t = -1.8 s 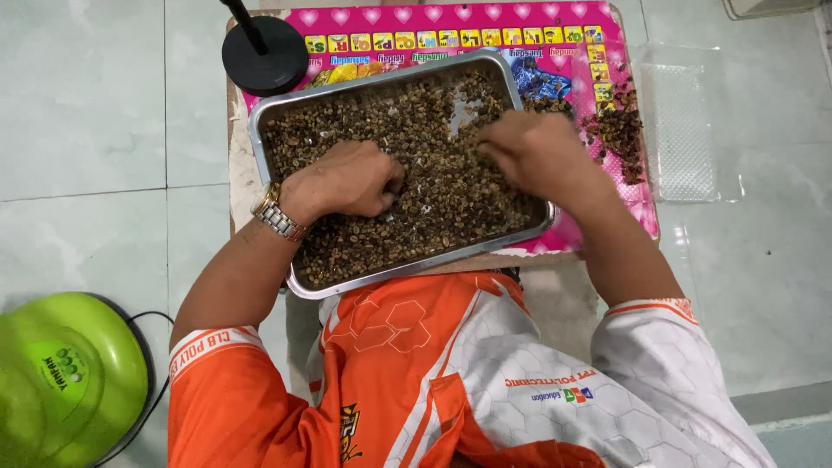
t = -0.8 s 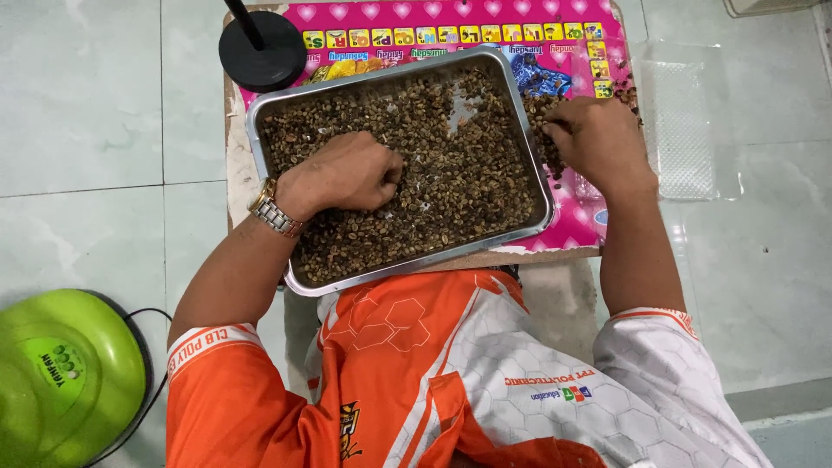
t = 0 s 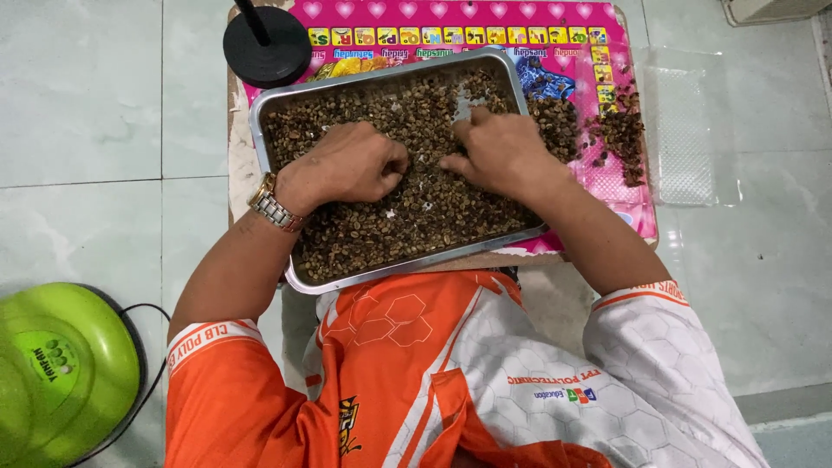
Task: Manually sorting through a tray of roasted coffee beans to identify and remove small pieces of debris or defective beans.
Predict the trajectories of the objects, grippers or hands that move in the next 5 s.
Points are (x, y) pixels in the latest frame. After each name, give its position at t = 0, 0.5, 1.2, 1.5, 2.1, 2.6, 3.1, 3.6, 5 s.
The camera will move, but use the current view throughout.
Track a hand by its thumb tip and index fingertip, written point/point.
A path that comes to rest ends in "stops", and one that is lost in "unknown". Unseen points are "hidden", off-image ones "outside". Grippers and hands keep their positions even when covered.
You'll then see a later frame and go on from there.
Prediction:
pinch of coffee beans: hidden hidden (421, 169) (502, 126) (533, 113) hidden hidden hidden hidden
left hand: (393, 176)/(390, 178) (391, 190)/(390, 179) (387, 200)/(382, 184) (388, 197)/(386, 188) (381, 173)/(383, 178) (388, 178)/(385, 182) stops
right hand: (441, 160)/(463, 135) (423, 211)/(424, 175) (445, 177)/(432, 184) (507, 129)/(502, 130) (544, 119)/(541, 105) (441, 172)/(448, 154) (421, 210)/(419, 196) (420, 191)/(422, 183) (421, 200)/(421, 193)

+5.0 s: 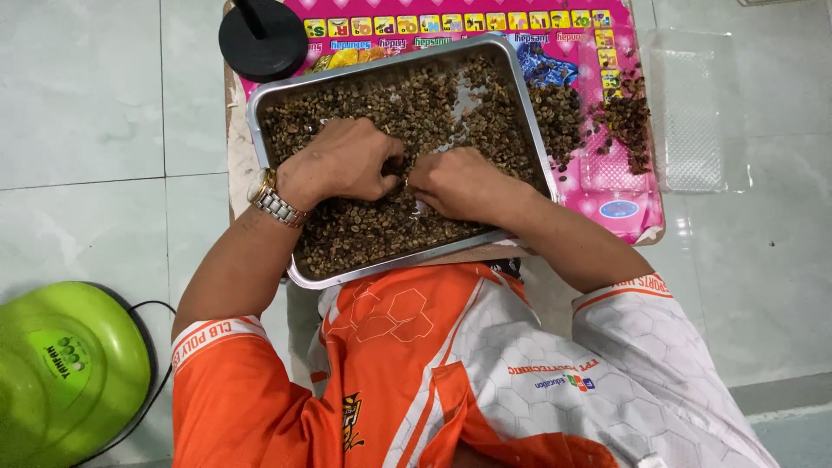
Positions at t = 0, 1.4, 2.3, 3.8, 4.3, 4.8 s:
pinch of coffee beans: hidden hidden hidden (434, 164) (467, 128) (541, 103)
right hand: (423, 195)/(423, 189) (481, 160)/(505, 137) (448, 159)/(452, 155) (463, 172)/(442, 171) (483, 127)/(471, 137) (571, 106)/(542, 91)

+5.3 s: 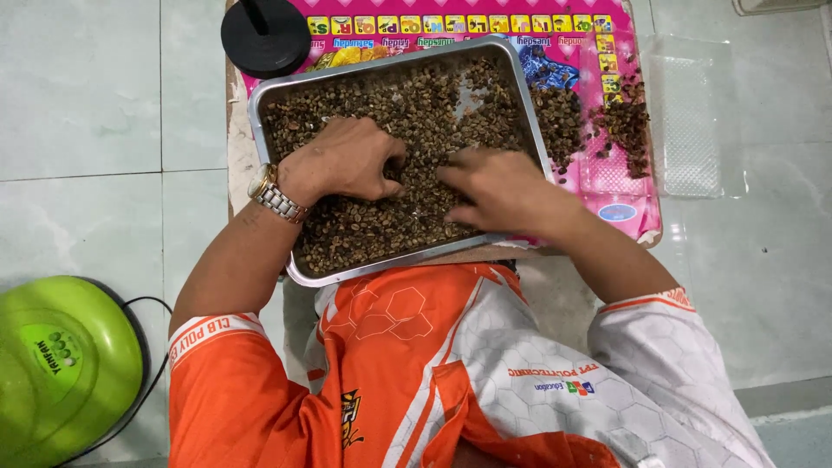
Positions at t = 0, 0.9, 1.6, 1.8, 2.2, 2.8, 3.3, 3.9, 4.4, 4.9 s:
dark coffee bean: hidden (411, 157) (413, 165) (416, 151) (428, 139) (468, 133) (515, 110) hidden hidden hidden
left hand: (392, 188)/(392, 170) (390, 169)/(390, 169) (385, 175)/(394, 177) (400, 154)/(409, 147) (426, 141)/(432, 137) (377, 163)/(392, 149) (380, 173)/(398, 146) (383, 180)/(394, 154) (386, 180)/(386, 182) (396, 182)/(398, 179)
right hand: (450, 214)/(442, 178) (424, 182)/(421, 174) (428, 176)/(417, 166) (431, 164)/(422, 150) (434, 140)/(422, 130) (478, 137)/(466, 128) (525, 111)/(514, 100) (526, 126)/(516, 92) (431, 200)/(424, 180) (449, 165)/(443, 175)

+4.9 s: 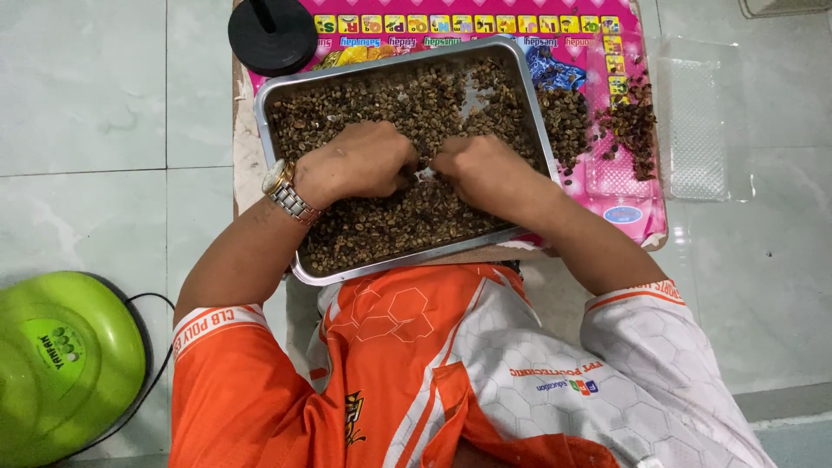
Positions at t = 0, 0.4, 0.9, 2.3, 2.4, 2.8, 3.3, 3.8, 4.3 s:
pinch of coffee beans: (434, 166) (548, 97) hidden hidden hidden hidden hidden hidden hidden
dark coffee bean: hidden hidden hidden hidden hidden hidden (410, 137) (429, 137) (450, 151)
left hand: (398, 181)/(400, 178) (394, 177)/(407, 165) (396, 167)/(414, 151) (388, 135)/(380, 118) (379, 129)/(370, 105) (370, 164)/(385, 164) (394, 144)/(412, 135) (428, 140)/(441, 127) (421, 135)/(429, 124)
right hand: (452, 164)/(445, 174) (558, 103)/(550, 84) (509, 139)/(512, 101) (435, 181)/(441, 174) (436, 178)/(438, 170) (423, 187)/(433, 161) (436, 178)/(439, 173) (447, 123)/(422, 130) (465, 153)/(445, 146)

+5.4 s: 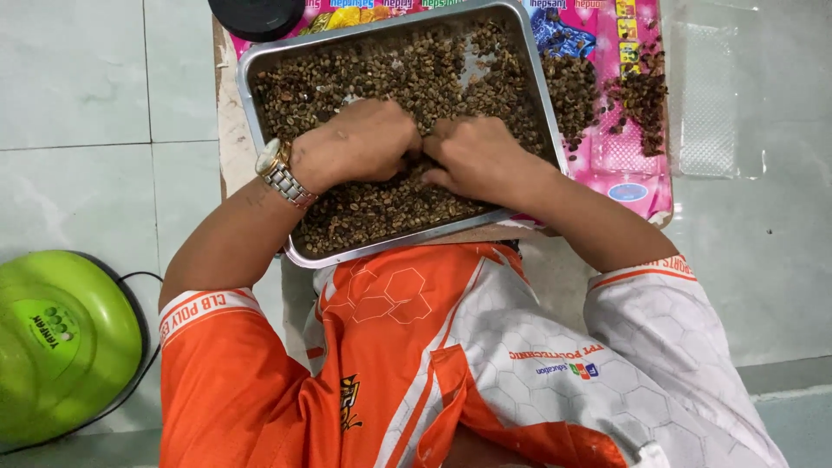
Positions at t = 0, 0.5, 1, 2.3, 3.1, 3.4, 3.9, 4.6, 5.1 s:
left hand: (395, 166)/(400, 160) (393, 133)/(396, 134) (390, 141)/(396, 144) (428, 99)/(434, 94) (383, 123)/(397, 98) (379, 119)/(383, 94) (341, 118)/(354, 98) (354, 187)/(372, 154) (421, 116)/(445, 119)
right hand: (430, 180)/(438, 154) (434, 138)/(440, 133) (423, 162)/(430, 137) (443, 107)/(428, 94) (539, 70)/(536, 35) (481, 76)/(485, 60) (432, 148)/(427, 104) (435, 154)/(433, 131) (454, 135)/(453, 127)

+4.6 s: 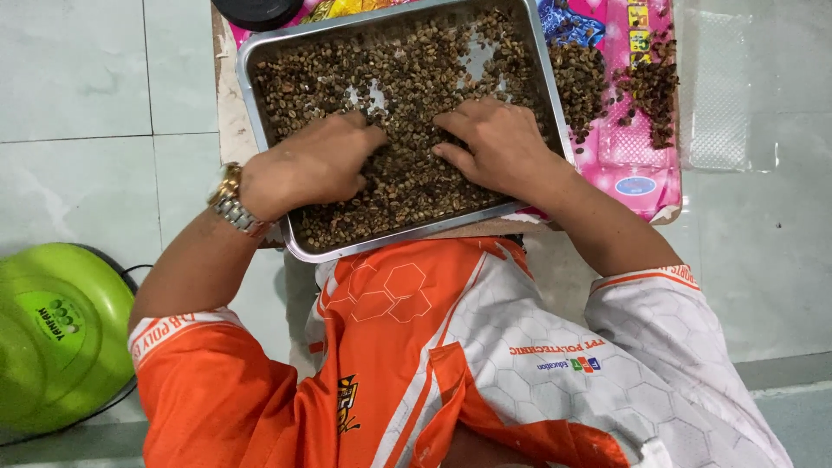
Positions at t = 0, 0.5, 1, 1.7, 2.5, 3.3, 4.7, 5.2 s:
left hand: (356, 179)/(374, 146) (424, 106)/(448, 109) (385, 153)/(390, 134) (392, 103)/(409, 106) (382, 126)/(397, 130) (419, 121)/(426, 123) (415, 119)/(414, 125) (415, 120)/(415, 123)
right hand: (438, 145)/(437, 121) (458, 126)/(457, 117) (434, 174)/(432, 124) (441, 140)/(441, 123) (440, 148)/(439, 127) (444, 130)/(443, 122) (452, 133)/(460, 135) (451, 128)/(452, 129)

